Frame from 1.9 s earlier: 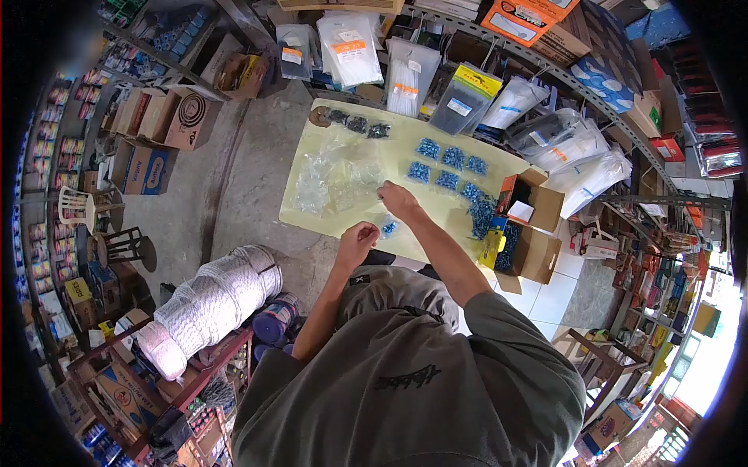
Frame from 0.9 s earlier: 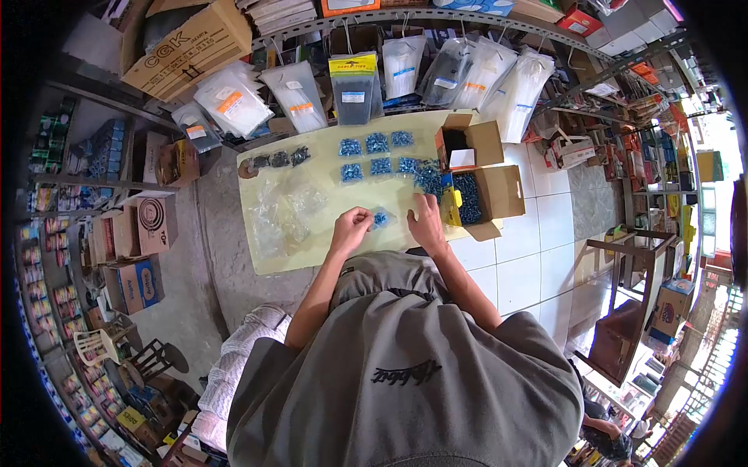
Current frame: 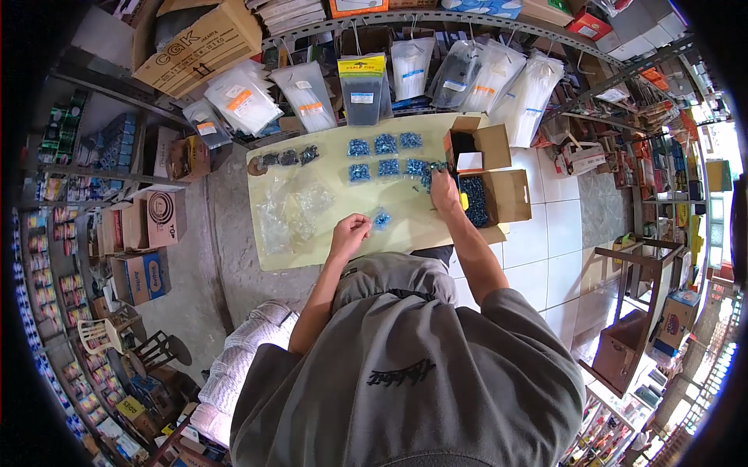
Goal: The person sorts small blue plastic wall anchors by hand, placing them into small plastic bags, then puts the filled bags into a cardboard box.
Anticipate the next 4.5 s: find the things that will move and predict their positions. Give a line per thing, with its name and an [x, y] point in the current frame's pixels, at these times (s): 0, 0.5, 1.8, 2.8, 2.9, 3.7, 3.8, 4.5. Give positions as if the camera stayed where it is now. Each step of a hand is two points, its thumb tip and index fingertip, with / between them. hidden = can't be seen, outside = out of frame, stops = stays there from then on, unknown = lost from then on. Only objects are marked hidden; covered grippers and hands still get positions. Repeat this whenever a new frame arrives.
right hand: [436, 178]/[435, 174] [429, 176]/[430, 173] [388, 220]/[385, 216] [384, 214]/[383, 209] [383, 213]/[383, 208] [415, 199]/[412, 189] [415, 201]/[411, 194] [404, 216]/[403, 207]

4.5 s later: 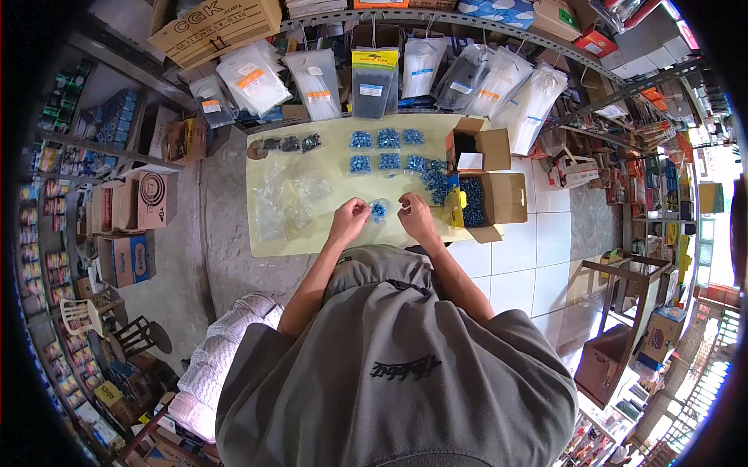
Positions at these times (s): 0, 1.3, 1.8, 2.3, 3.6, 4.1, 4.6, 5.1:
right hand: [403, 209]/[402, 200] [403, 189]/[408, 186] [390, 214]/[396, 210] [431, 190]/[433, 180] [419, 189]/[421, 184] [385, 213]/[387, 206] [387, 214]/[387, 205] [433, 204]/[433, 198]

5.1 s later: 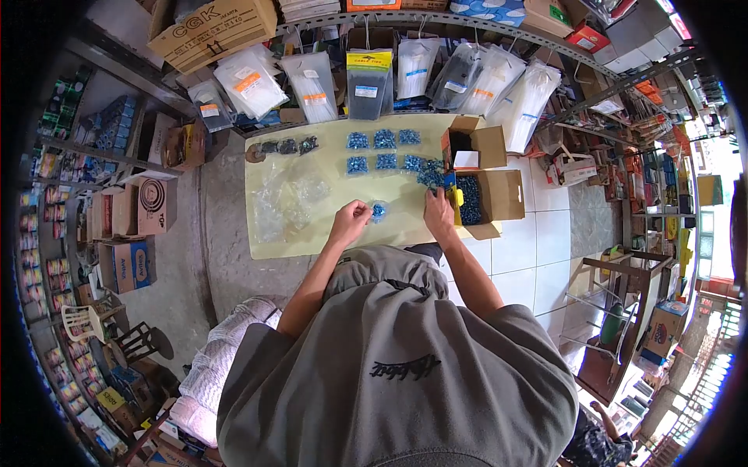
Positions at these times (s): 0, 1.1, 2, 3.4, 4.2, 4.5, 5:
right hand: [430, 203]/[430, 196] [432, 199]/[430, 195] [384, 212]/[382, 204] [430, 198]/[432, 194] [388, 207]/[386, 205] [379, 213]/[379, 207] [384, 208]/[382, 201]

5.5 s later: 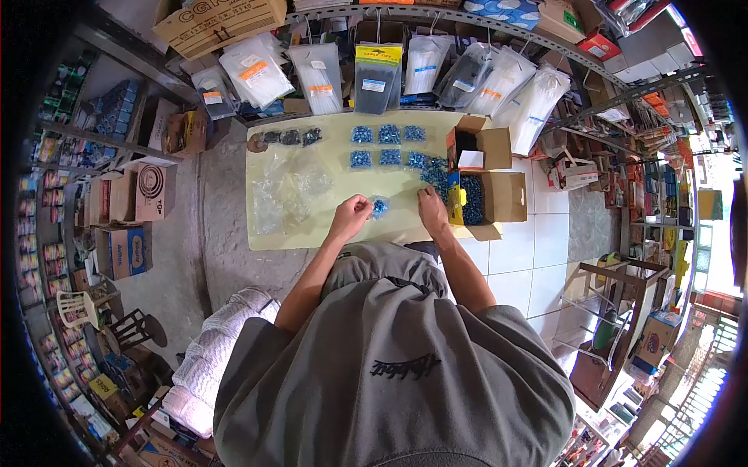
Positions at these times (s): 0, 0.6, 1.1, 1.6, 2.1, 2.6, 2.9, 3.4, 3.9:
right hand: [422, 200]/[420, 194] [390, 212]/[388, 199] [429, 192]/[427, 184] [431, 188]/[431, 185] [410, 197]/[411, 192] [386, 211]/[385, 206] [387, 208]/[388, 200] [438, 212]/[440, 195] [433, 204]/[435, 199]

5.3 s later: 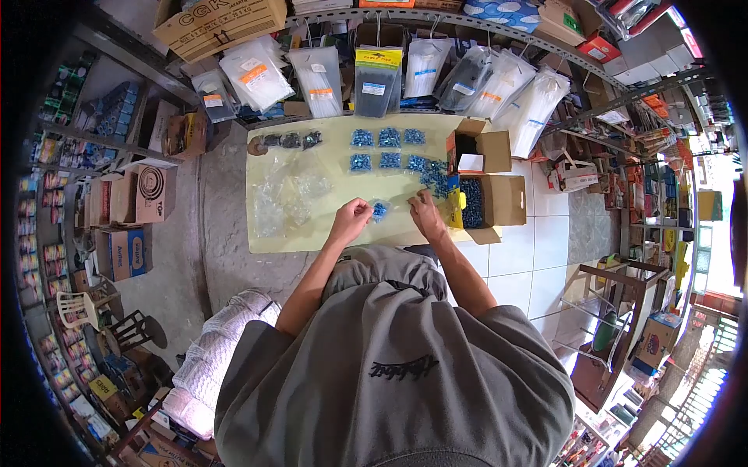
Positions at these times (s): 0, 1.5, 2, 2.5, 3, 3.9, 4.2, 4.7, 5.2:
right hand: [413, 206]/[411, 200] [413, 207]/[419, 191] [408, 204]/[407, 197] [401, 205]/[398, 202] [386, 209]/[386, 205] [424, 187]/[429, 181] [429, 187]/[429, 186] stops

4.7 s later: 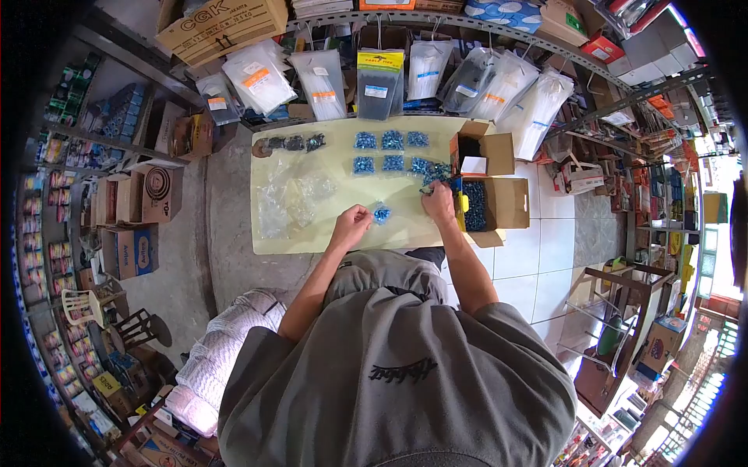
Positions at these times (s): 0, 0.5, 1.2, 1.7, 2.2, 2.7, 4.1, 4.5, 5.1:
right hand: [427, 193]/[431, 186] [430, 195]/[429, 190] [431, 198]/[430, 191] [393, 219]/[395, 211] [389, 221]/[389, 215] [388, 221]/[388, 213] unknown

